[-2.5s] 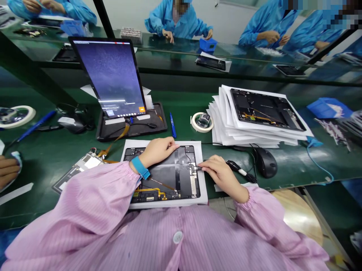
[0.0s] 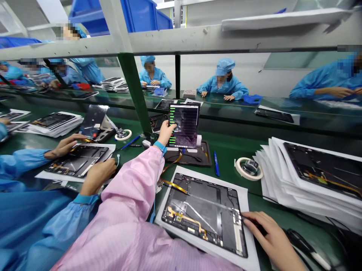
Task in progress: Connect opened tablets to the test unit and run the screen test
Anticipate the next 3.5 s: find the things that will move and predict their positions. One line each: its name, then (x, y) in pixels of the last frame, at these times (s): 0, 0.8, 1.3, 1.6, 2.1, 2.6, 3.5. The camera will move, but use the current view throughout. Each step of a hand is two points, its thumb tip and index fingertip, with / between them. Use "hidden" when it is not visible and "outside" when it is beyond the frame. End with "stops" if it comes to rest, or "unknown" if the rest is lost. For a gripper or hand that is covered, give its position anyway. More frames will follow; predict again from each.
black test cable with plug: (244, 218) (245, 223) (248, 226) (250, 228) (253, 232) (247, 229) hidden
left hand: (175, 125)/(173, 122) (229, 190)/(223, 191) (228, 193)/(220, 194) (228, 193)/(220, 193) (227, 193)/(219, 193) (227, 193)/(220, 193) (223, 196)/(216, 193)
right hand: (245, 222)/(241, 217) (251, 230)/(245, 229) (248, 196)/(242, 181) (247, 200)/(238, 182) (251, 235)/(246, 227) (248, 233)/(240, 229) (239, 229)/(238, 220)

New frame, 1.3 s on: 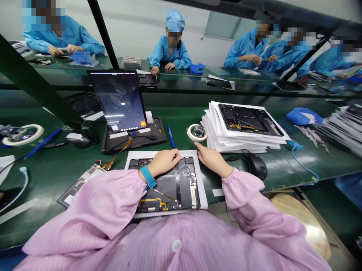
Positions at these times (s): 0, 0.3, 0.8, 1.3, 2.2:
right hand: (198, 153)/(193, 143) (198, 156)/(190, 144) (200, 180)/(197, 177) (199, 180)/(194, 179) (192, 181)/(192, 174)

